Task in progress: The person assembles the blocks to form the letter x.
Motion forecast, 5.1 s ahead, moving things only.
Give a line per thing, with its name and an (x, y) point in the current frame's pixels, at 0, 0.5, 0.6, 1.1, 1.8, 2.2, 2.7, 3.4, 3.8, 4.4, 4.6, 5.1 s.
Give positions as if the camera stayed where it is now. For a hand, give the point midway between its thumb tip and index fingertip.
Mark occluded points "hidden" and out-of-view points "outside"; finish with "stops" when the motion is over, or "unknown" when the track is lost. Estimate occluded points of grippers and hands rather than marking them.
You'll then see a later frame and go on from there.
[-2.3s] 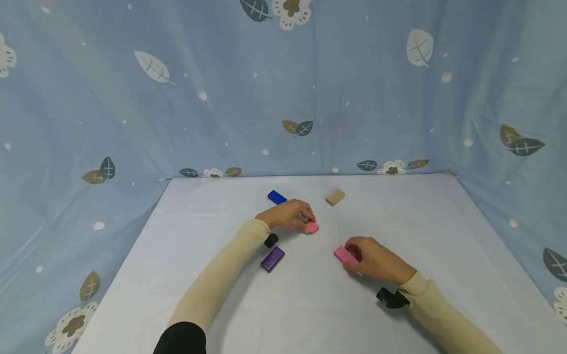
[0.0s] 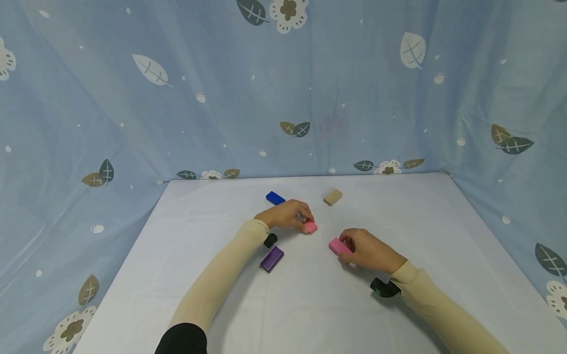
long pink block: (341, 250) (339, 247) (339, 247) (338, 245) (335, 243) (333, 242) (331, 241) (330, 241) (328, 240) stops
right hand: (338, 254) (336, 252) (336, 251) (335, 250) (332, 248) (330, 247) (329, 246) (327, 246) (326, 246) stops

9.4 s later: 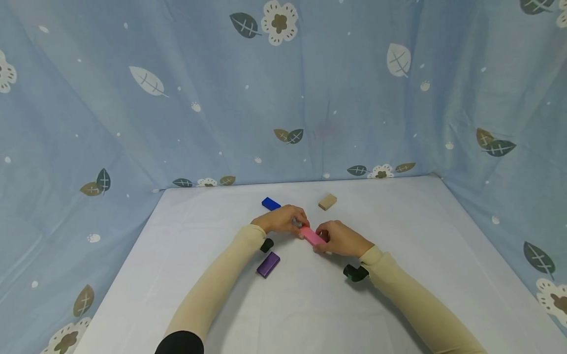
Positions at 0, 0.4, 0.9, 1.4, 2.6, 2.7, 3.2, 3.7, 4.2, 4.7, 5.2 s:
right hand: (313, 248) (313, 247) (313, 243) (316, 236) (316, 233) (316, 233) (316, 233) (315, 235) stops

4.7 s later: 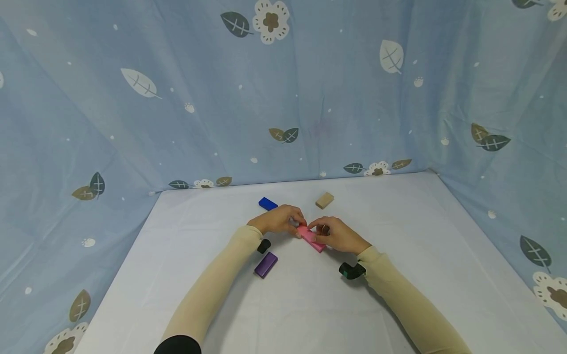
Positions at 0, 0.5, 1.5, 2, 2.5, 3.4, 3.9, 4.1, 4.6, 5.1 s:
left hand: (302, 234) (303, 234) (299, 221) (287, 220) (274, 234) (265, 261) (267, 269) stops

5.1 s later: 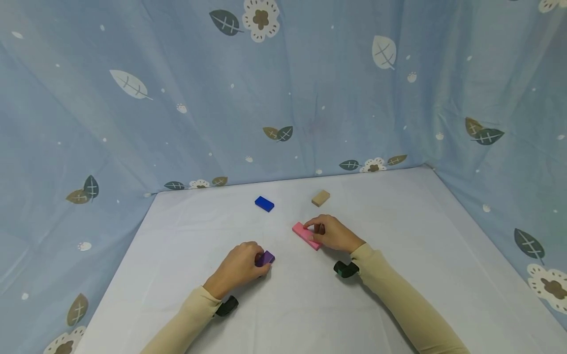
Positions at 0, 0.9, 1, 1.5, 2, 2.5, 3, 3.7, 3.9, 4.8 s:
purple block: (264, 261) (269, 254) (270, 253) (274, 249) (278, 245) (281, 241) (283, 238) (287, 238) stops
left hand: (262, 267) (268, 260) (269, 259) (273, 254) (277, 249) (281, 246) (284, 242) stops

